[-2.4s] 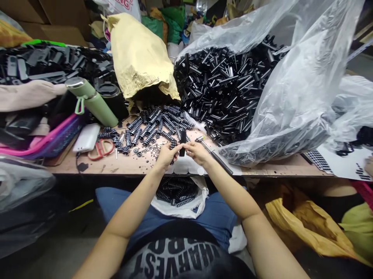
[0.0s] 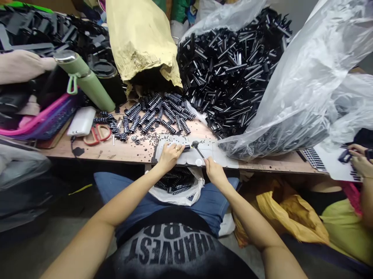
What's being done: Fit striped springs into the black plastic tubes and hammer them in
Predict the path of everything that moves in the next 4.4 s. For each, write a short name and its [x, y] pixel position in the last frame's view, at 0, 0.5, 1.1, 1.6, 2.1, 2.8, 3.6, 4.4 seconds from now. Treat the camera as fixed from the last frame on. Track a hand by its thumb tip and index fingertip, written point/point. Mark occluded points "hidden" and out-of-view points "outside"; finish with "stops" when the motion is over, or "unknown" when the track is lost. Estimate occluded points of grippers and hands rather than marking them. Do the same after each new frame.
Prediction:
small hammer with black grip: [205, 160] [181, 165] [189, 154] [214, 148] [215, 149] [215, 149] [215, 149] [217, 152]
black plastic tube: hidden hidden hidden hidden hidden [180, 144] [180, 150] [187, 149]
black and white striped spring: hidden hidden hidden hidden hidden [174, 137] [176, 152] hidden
left hand: [179, 152]/[185, 147] [188, 159]/[189, 146] [186, 155]/[189, 149] [172, 113]/[170, 113] [172, 115]/[172, 113] [181, 136]/[180, 136] [182, 136]/[184, 140] [183, 152]/[188, 147]
right hand: [205, 161]/[204, 165] [182, 164]/[183, 166] [190, 155]/[191, 159] [206, 131]/[207, 131] [205, 108]/[203, 112] [181, 154]/[181, 127] [176, 164]/[180, 135] [216, 155]/[215, 159]

